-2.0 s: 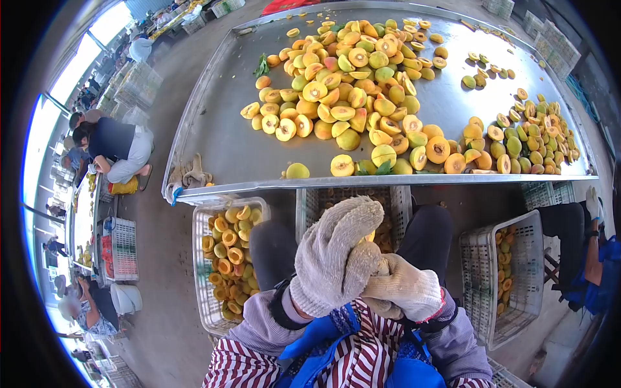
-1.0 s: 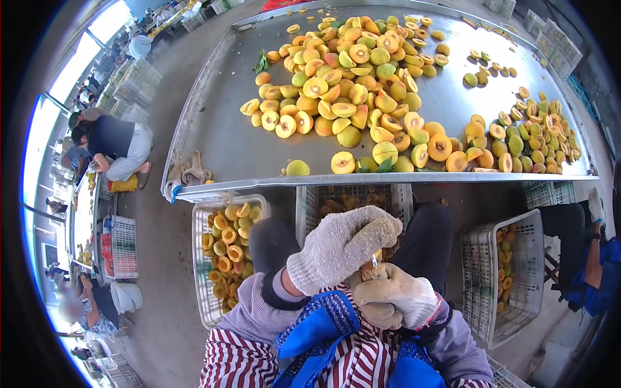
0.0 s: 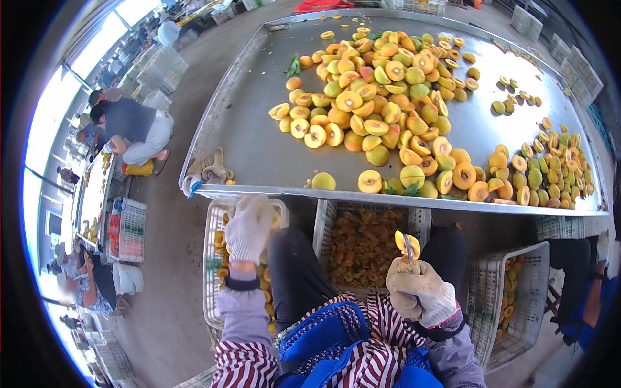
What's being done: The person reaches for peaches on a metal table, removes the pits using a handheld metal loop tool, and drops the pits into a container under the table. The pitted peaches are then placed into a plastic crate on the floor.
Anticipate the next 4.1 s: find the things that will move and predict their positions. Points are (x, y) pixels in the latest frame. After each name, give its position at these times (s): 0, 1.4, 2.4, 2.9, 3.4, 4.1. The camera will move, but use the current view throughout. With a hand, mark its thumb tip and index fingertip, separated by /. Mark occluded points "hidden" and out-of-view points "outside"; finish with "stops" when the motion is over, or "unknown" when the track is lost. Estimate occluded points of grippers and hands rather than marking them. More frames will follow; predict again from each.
metal loop pitting tool: (408, 254) hidden (342, 266) (358, 272) (371, 291) (380, 273)
green-yellow peach half: (323, 181) hidden (328, 247) (328, 253) (349, 239) (369, 224)

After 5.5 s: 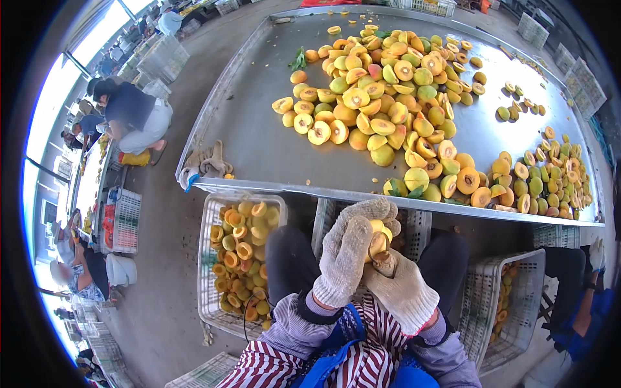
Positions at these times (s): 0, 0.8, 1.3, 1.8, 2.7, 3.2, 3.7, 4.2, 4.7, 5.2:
metal loop pitting tool: (380, 252) (392, 262) (399, 268) (405, 255) hidden hidden hidden (375, 252) (393, 245) (390, 234)
yellow peach half with red center: (378, 236) (390, 271) (364, 223) hidden hidden hidden hidden hidden hidden hidden
yellow-green peach half: (382, 154) (382, 154) (382, 154) (382, 154) (382, 154) (382, 154) (382, 154) (382, 154) (368, 148) (390, 215)
left hand: (358, 218)/(384, 206) (418, 281)/(424, 265) (350, 192)/(368, 193) (431, 193)/(435, 167) unknown
right hand: (360, 270)/(366, 260) (385, 305)/(381, 308) (387, 298)/(390, 303) (391, 273)/(396, 278) unknown

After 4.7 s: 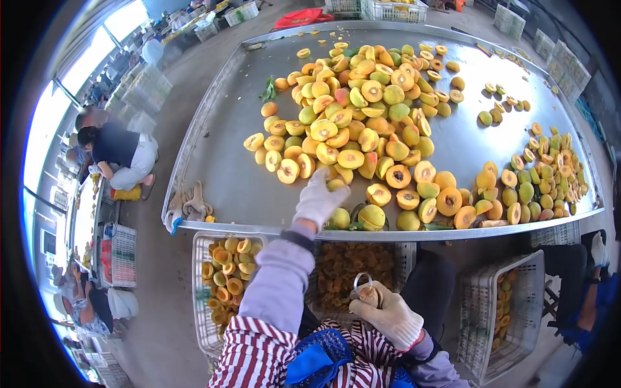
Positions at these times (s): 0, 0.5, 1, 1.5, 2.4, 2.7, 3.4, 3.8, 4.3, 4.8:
metal loop pitting tool: (364, 286) (355, 282) (355, 307) (375, 331) (363, 336) (363, 299) (384, 279) (378, 284) (374, 283) (372, 305)
yellow-green peach half: (336, 185) (348, 273) (351, 308) (331, 297) (304, 282) hidden hidden hidden hidden hidden
large yellow peach half: (372, 217) (372, 217) (372, 217) (372, 217) (372, 217) (372, 217) (343, 212) (330, 207) (358, 269) (372, 295)
greenish peach half: (339, 219) (339, 219) (339, 219) (339, 219) (339, 219) (339, 219) (334, 189) (341, 198) stops
left hand: (346, 189)/(327, 173) (326, 243)/(354, 235) (335, 277)/(355, 262) (386, 306)/(387, 294) (281, 251)/(293, 242) (315, 244)/(306, 223) (329, 185)/(324, 177) (328, 201)/(330, 199) (336, 247)/(365, 232) (360, 282)/(378, 257)
right hand: (353, 304)/(358, 298) (343, 304)/(355, 294) (339, 326)/(349, 313) (350, 348)/(356, 351) (358, 360)/(363, 364) (356, 318)/(363, 320) (369, 300)/(373, 303) (363, 305)/(366, 305) (358, 305)/(366, 295) (355, 324)/(358, 317)

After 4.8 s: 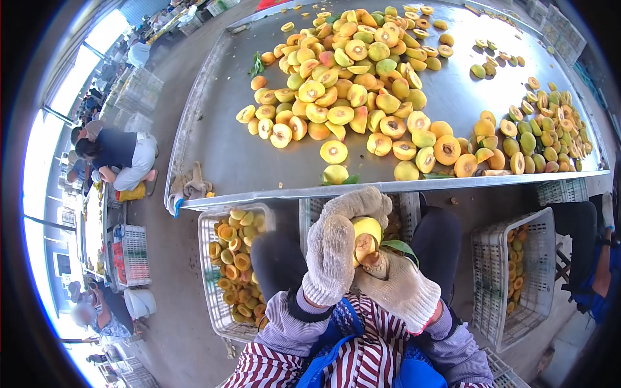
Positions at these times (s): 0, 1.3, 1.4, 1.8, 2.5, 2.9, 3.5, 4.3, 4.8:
metal loop pitting tool: (370, 253) (387, 295) (385, 287) (384, 251) (367, 236) (381, 231) (370, 232) (374, 253) (390, 273)
large yellow peach half: (365, 237) (403, 278) (398, 278) (346, 219) hidden hidden hidden hidden hidden
greenish peach half: (334, 151) (334, 151) (334, 151) (334, 151) (334, 151) (352, 139) (349, 145) stops
pale yellow peach half: (335, 175) (335, 175) (335, 175) (335, 175) (335, 175) (336, 165) (357, 214) (368, 240) (368, 240)
left hand: (345, 215)/(368, 193) (392, 275)/(412, 254) (382, 263)/(411, 249) (327, 200)/(351, 185) (322, 182)/(312, 167) (334, 147)/(339, 148) (327, 190)/(367, 180) (341, 230)/(374, 206) (394, 237)/(402, 221)
right hand: (353, 276)/(356, 269) (390, 312)/(383, 321) (385, 308)/(377, 317) (370, 283)/(374, 291) (355, 259)/(357, 254) (366, 253)/(370, 250) (358, 255)/(368, 244) (356, 277)/(369, 265) (366, 288)/(367, 292)

